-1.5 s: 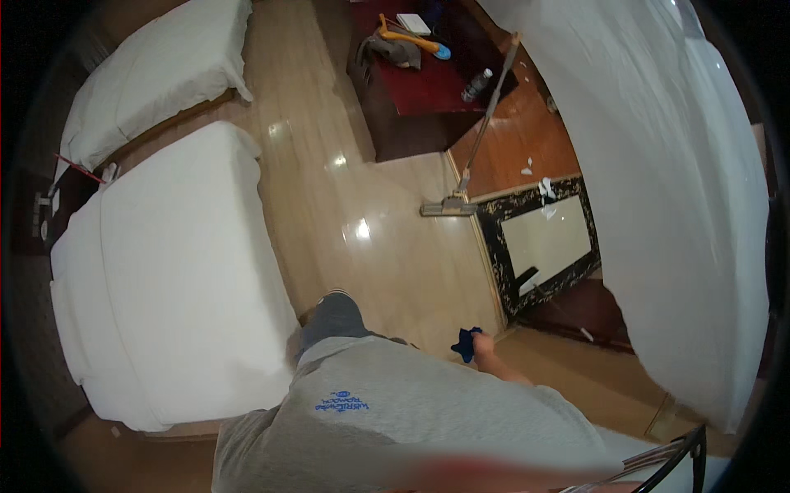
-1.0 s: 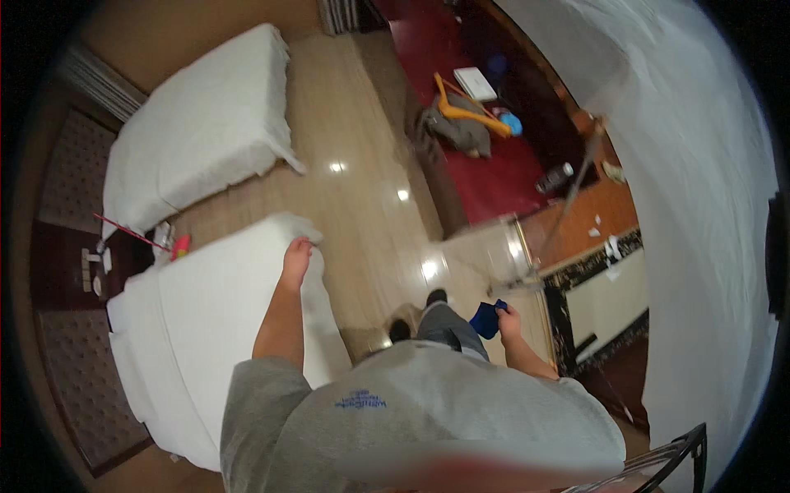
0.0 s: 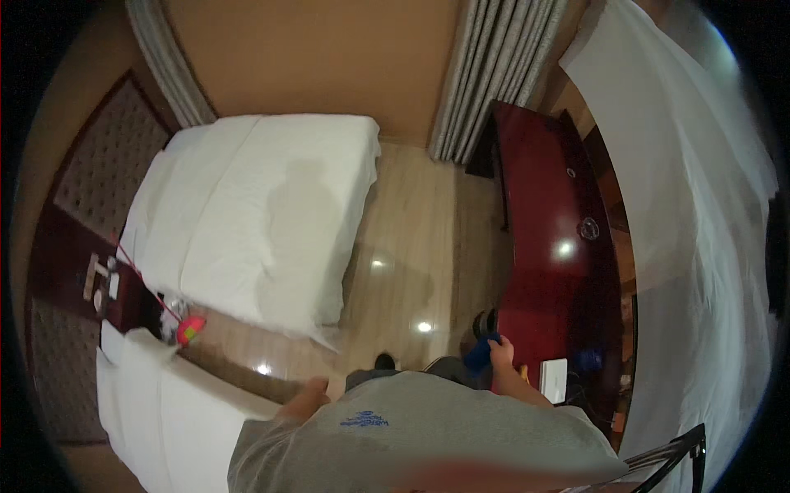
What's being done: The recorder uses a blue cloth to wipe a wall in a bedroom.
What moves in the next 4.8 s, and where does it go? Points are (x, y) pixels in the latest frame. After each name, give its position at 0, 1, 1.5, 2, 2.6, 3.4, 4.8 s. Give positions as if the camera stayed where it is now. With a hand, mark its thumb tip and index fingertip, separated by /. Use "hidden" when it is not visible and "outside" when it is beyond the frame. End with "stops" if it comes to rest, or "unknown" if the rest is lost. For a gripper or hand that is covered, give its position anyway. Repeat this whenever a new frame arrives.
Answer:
blue cloth: (481, 352) (461, 145) (428, 79) (403, 62) (381, 68) (326, 81) (328, 80)
left hand: (331, 346)/(331, 348) (330, 214)/(328, 218) (354, 69)/(353, 72) (364, 54)/(363, 56) (337, 61)/(339, 55) (325, 82)/(327, 75) (327, 65)/(332, 65)
right hand: (489, 340)/(490, 335) (462, 136)/(466, 140) (429, 76)/(431, 78) (405, 63)/(407, 62) (379, 69)/(383, 67) (332, 78)/(334, 76) (329, 86)/(331, 87)

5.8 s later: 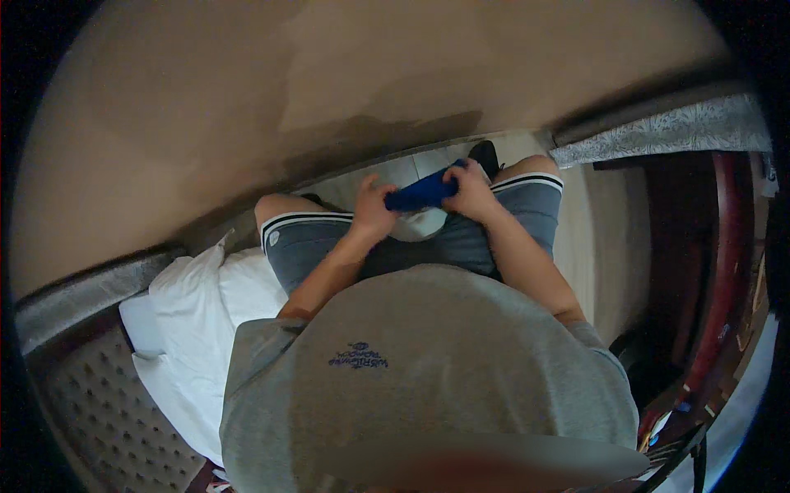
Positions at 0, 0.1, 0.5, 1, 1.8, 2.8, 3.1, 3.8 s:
blue cloth: (425, 191) (420, 201) (422, 194) (422, 149) (605, 3) outside outside outside
left hand: (395, 212)/(395, 187) (390, 213)/(393, 193) (396, 192)/(397, 184) (466, 194)/(470, 197) outside unknown
right hand: (450, 200)/(448, 176) (446, 209)/(444, 188) (452, 198)/(454, 187) (444, 166)/(428, 170) outside unknown

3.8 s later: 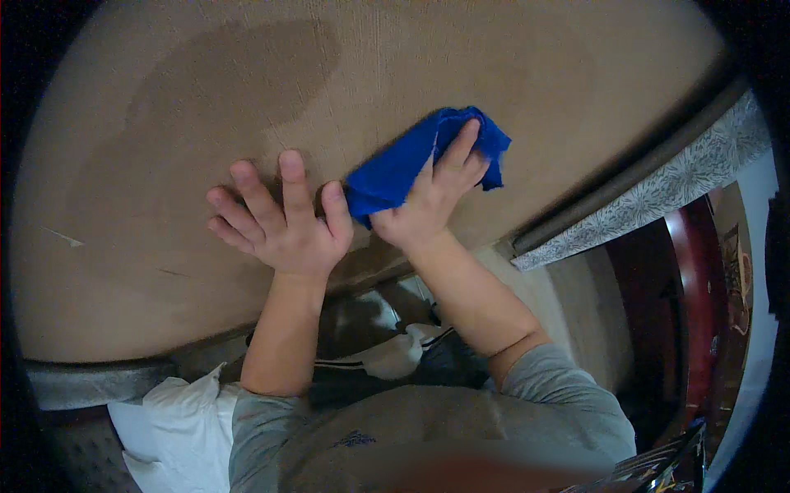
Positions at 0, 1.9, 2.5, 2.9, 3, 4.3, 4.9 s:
blue cloth: (426, 160) (472, 181) (470, 109) (367, 130) (403, 118) (397, 135) (301, 163)
left hand: (331, 186)/(288, 147) (343, 184)/(299, 144) (334, 187)/(310, 147) (221, 199)/(172, 169) (221, 199)/(171, 170) (231, 202)/(197, 165) (343, 283)/(332, 250)
right hand: (370, 180)/(435, 117) (441, 180)/(516, 148) (416, 107)/(517, 51) (327, 154)/(359, 71) (354, 133)/(421, 49) (340, 145)/(423, 78) (276, 216)/(257, 131)

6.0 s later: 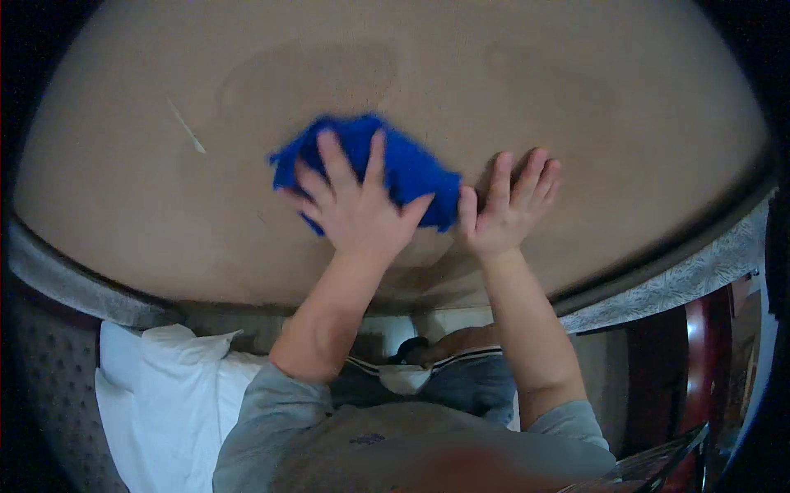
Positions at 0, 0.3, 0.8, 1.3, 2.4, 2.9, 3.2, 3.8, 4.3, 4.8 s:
blue cloth: (364, 170) (351, 202) (352, 230) (337, 181) hidden hidden hidden hidden hidden (391, 215)
white smartphone: hidden hidden hidden hidden (523, 404) (523, 404) (520, 403) (513, 388) (554, 368) (558, 427)
left hand: (421, 196)/(379, 136) (396, 219)/(354, 169) (390, 239)/(370, 199) (387, 194)/(350, 140) unknown
right hand: (467, 190)/(502, 149) (464, 188)/(502, 149) (439, 207)/(475, 169) (436, 210)/(468, 174) (490, 439)/(490, 442) (494, 410)/(491, 422) (496, 407)/(494, 421) (491, 400)/(489, 409) (526, 392)/(525, 387) (564, 432)/(569, 400)

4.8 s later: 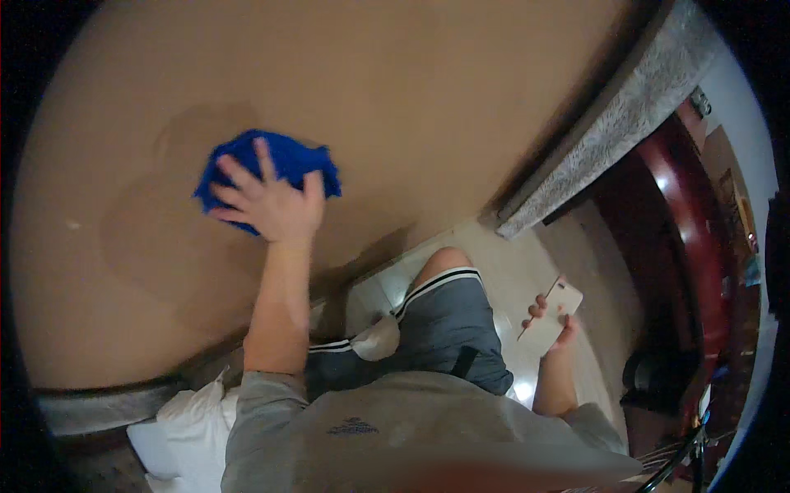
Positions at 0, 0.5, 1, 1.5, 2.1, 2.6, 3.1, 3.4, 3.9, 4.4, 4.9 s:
blue cloth: (265, 176) (284, 164) (284, 164) (276, 168) (285, 178) (277, 182) (256, 171) (253, 177) (261, 179) (251, 143) (297, 115)
left hand: (305, 165)/(249, 138) (333, 166)/(295, 129) (334, 164)/(297, 126) (329, 168)/(292, 128) (334, 186)/(310, 145) (314, 195)/(308, 151) (293, 180)/(282, 131) (288, 188)/(279, 138) (295, 193)/(287, 145) (309, 161)/(290, 109) (402, 334)/(400, 327)
right hand: (566, 320)/(555, 284) (536, 426)/(531, 409) (492, 389)/(497, 376) (481, 393)/(490, 361) (455, 391)/(468, 364) (432, 384)/(426, 381) (469, 371)/(485, 370) (474, 369)/(482, 374) (468, 316)/(467, 325) (398, 259)/(396, 234) (291, 106)/(305, 47)

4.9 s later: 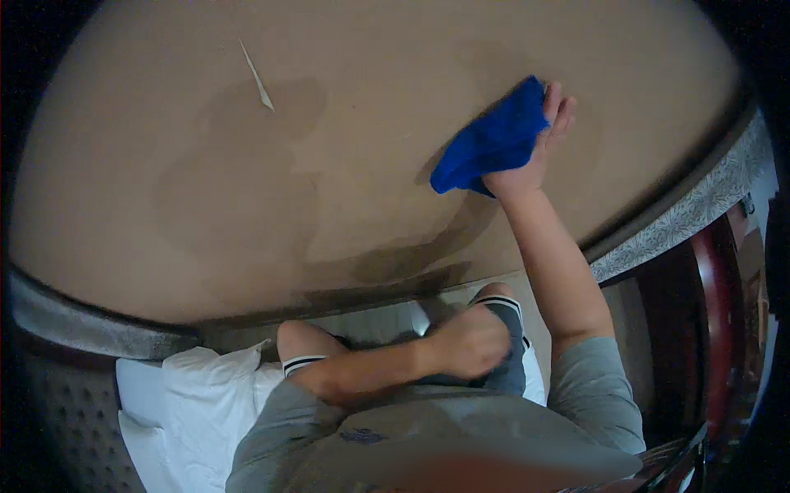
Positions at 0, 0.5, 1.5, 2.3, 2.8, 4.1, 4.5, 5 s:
blue cloth: (491, 142) (493, 143) (488, 140) (486, 142) (455, 130) (458, 113) (395, 149) (402, 171)
left hand: (501, 353)/(501, 346) (505, 415)/(509, 415) (506, 365)/(506, 351) (308, 479)/(308, 473) (251, 287)/(241, 273) (288, 157)/(226, 133) (293, 158)/(224, 134) (295, 157)/(223, 133)
right hand: (484, 131)/(523, 92) (482, 128)/(525, 88) (468, 127)/(513, 78) (471, 129)/(518, 90) (426, 135)/(456, 95) (407, 118)/(444, 83) (355, 165)/(380, 141) (370, 182)/(395, 173)

